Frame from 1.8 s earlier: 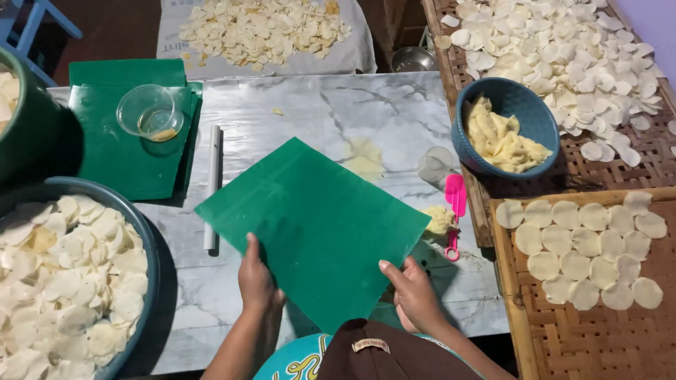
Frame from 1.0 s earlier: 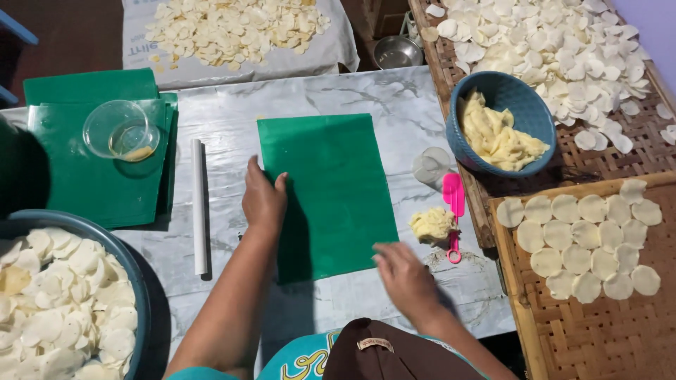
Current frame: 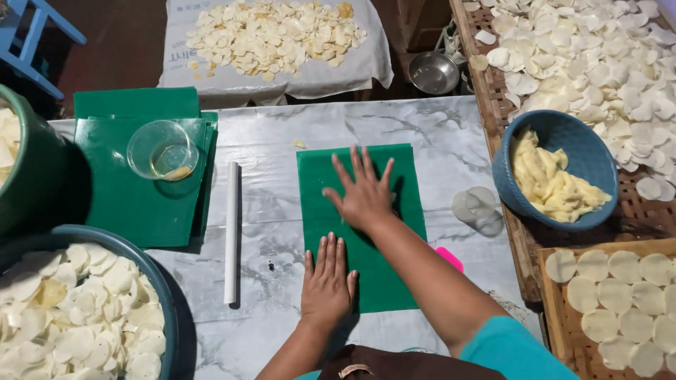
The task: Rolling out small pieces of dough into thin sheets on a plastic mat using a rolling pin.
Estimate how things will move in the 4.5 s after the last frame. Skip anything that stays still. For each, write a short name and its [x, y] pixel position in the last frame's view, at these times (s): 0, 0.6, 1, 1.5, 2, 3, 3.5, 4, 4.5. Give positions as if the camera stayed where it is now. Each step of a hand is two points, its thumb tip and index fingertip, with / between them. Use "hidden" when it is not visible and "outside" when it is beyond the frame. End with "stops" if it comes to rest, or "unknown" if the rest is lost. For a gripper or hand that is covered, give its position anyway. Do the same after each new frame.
piece of yellow dough: [413, 248] [358, 237] [372, 229] [372, 229] [372, 229] [368, 225] [368, 219] [374, 222] [363, 223]
white rolling pin: [231, 232] [231, 232] [231, 232] [231, 232] [231, 232] [372, 222] [369, 226] [375, 227] [367, 234]
pink spatula: [446, 256] [446, 256] [470, 305] [497, 275] [486, 272] [488, 280] stops
left hand: [355, 272]/[340, 240] [353, 267]/[338, 236] [354, 266]/[346, 235] [400, 225]/[393, 194] [240, 251]/[210, 232] [344, 209]/[345, 183] [343, 219]/[334, 190] [353, 221]/[339, 191] [340, 234]/[335, 210]
right hand: [324, 189]/[334, 155] [369, 252]/[357, 226] [410, 287]/[417, 258] [490, 278]/[496, 270] [485, 273]/[488, 259] [392, 210]/[407, 224] [393, 221]/[401, 194] [390, 226]/[406, 196] [383, 243]/[403, 210]

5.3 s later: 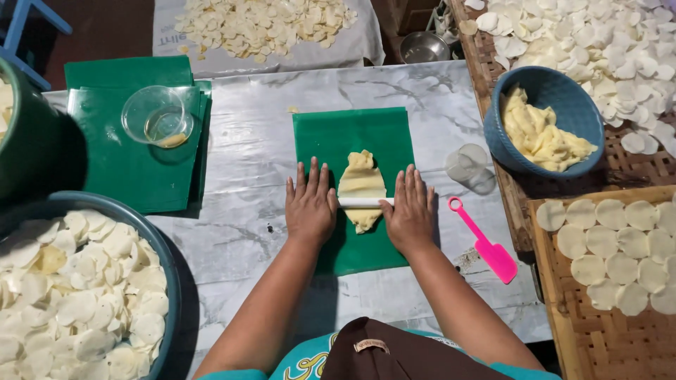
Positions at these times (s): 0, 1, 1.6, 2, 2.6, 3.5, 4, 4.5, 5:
white rolling pin: [362, 202] [365, 217] [362, 207] [364, 214] [364, 231] [367, 231] [370, 233] [361, 205] [362, 223]
left hand: [334, 191]/[325, 167] [332, 223]/[337, 210] [335, 196]/[325, 169] [336, 228]/[330, 201] [343, 229]/[341, 205] [345, 230]/[342, 205] [345, 231]/[342, 206] [330, 178]/[321, 150] [334, 223]/[324, 193]
right hand: [379, 200]/[401, 173] [401, 222]/[393, 203] [379, 199]/[391, 168] [392, 229]/[391, 205] [379, 208]/[376, 203] [384, 201]/[386, 199] [453, 218]/[445, 221] [381, 172]/[396, 145] [389, 226]/[394, 195]

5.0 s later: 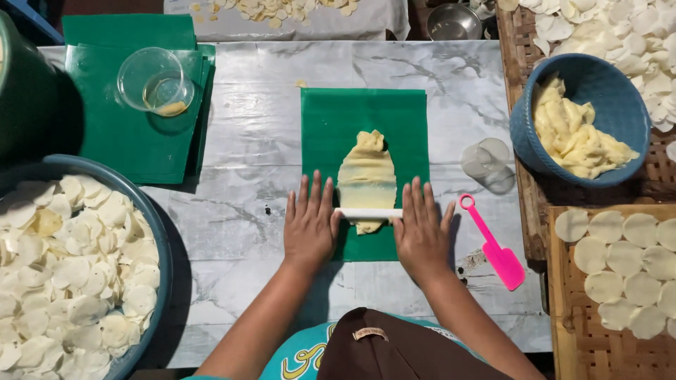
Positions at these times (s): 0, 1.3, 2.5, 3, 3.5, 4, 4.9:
white rolling pin: [369, 213] [364, 207] [366, 218] [369, 207] [366, 170] [363, 158] [363, 164]
left hand: [339, 212]/[331, 179] [338, 197]/[331, 169] [339, 198]/[326, 168] [339, 207]/[328, 176] [337, 134]/[320, 103] [337, 140]/[320, 119] [341, 151]/[325, 120]
right hand: [396, 219]/[405, 186] [383, 203]/[403, 174] [385, 201]/[402, 171] [383, 214]/[405, 182] [383, 138]/[408, 106] [376, 138]/[407, 112] [378, 156]/[408, 119]

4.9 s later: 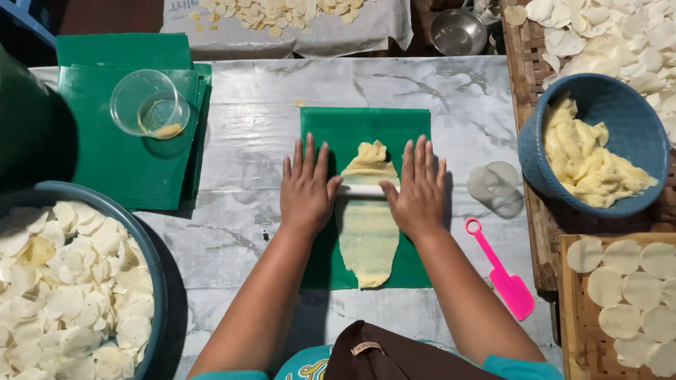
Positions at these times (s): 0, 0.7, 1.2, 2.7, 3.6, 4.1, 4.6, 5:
white rolling pin: [363, 190] [364, 156] [367, 165] [372, 167] [373, 162] [371, 167] [372, 161] [377, 177]
left hand: [341, 178]/[324, 146] [329, 139]/[320, 117] [335, 149]/[323, 126] [342, 173]/[344, 163] [354, 162]/[350, 135] [351, 167]/[339, 136] [349, 152]/[335, 125] [345, 140]/[329, 114]
right hand: [379, 182]/[409, 144] [391, 141]/[411, 123] [389, 153]/[414, 126] [372, 134]/[373, 134] [400, 148]/[409, 129] [387, 165]/[413, 133] [388, 144]/[411, 113] [410, 134]/[437, 115]

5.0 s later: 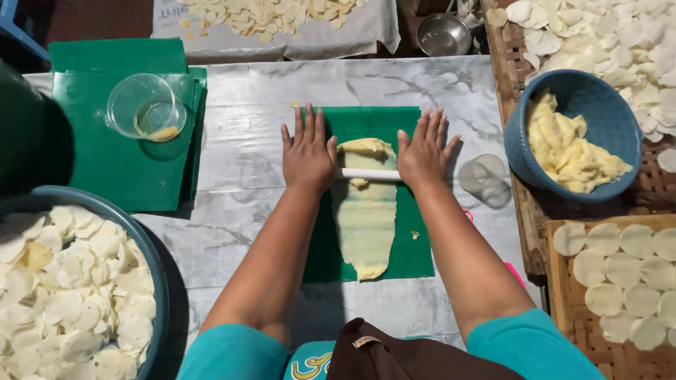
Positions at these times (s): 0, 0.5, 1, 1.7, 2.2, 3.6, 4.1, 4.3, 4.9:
piece of yellow dough: [365, 208] [366, 206] [364, 210] [367, 213] [370, 214] [374, 237] [379, 236] [376, 234] [374, 232]
white rolling pin: [369, 174] [367, 193] [365, 214] [367, 233] [369, 246] [374, 231] [374, 188] [372, 180] [374, 189]
left hand: [336, 138]/[320, 111] [331, 182]/[318, 153] [333, 207]/[323, 176] [333, 205]/[311, 176] [339, 225]/[312, 196] [333, 240]/[334, 222] [344, 151]/[326, 125] [346, 138]/[328, 112] [358, 194]/[354, 182]
right hand: [399, 132]/[426, 113] [399, 175]/[416, 149] [392, 200]/[401, 172] [393, 205]/[406, 177] [389, 224]/[404, 191] [395, 249]/[408, 217] [387, 154]/[404, 122] [382, 142]/[387, 114] [400, 168]/[411, 139]

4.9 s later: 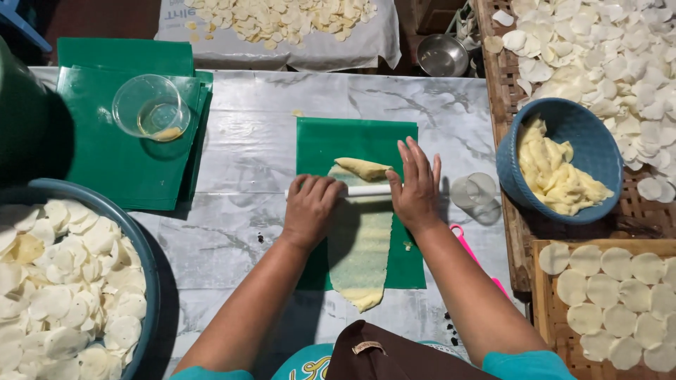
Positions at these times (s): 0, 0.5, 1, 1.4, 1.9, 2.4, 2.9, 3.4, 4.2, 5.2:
piece of yellow dough: [360, 233] [361, 241] [359, 237] [359, 231] [365, 227] [361, 223] [364, 218] [363, 228] [364, 214] [368, 194]
white rolling pin: [361, 191] [365, 165] [363, 175] [360, 175] [362, 168] [364, 175] [366, 149] [362, 187] [361, 158] [361, 121]
left hand: [346, 196]/[343, 184] [346, 166]/[351, 142] [341, 175]/[348, 157] [335, 181]/[335, 154] [341, 168]/[333, 137] [326, 177]/[337, 164] [338, 111]/[326, 88] [322, 194]/[333, 167] [335, 116]/[316, 91] [328, 77]/[317, 45]
right hand: [387, 172]/[398, 144] [384, 165]/[400, 140] [393, 165]/[406, 146] [385, 178]/[398, 151] [383, 165]/[398, 135] [394, 187]/[400, 157] [386, 117]/[398, 95] [391, 198]/[393, 173] [375, 128]/[390, 102] [379, 88]/[397, 56]

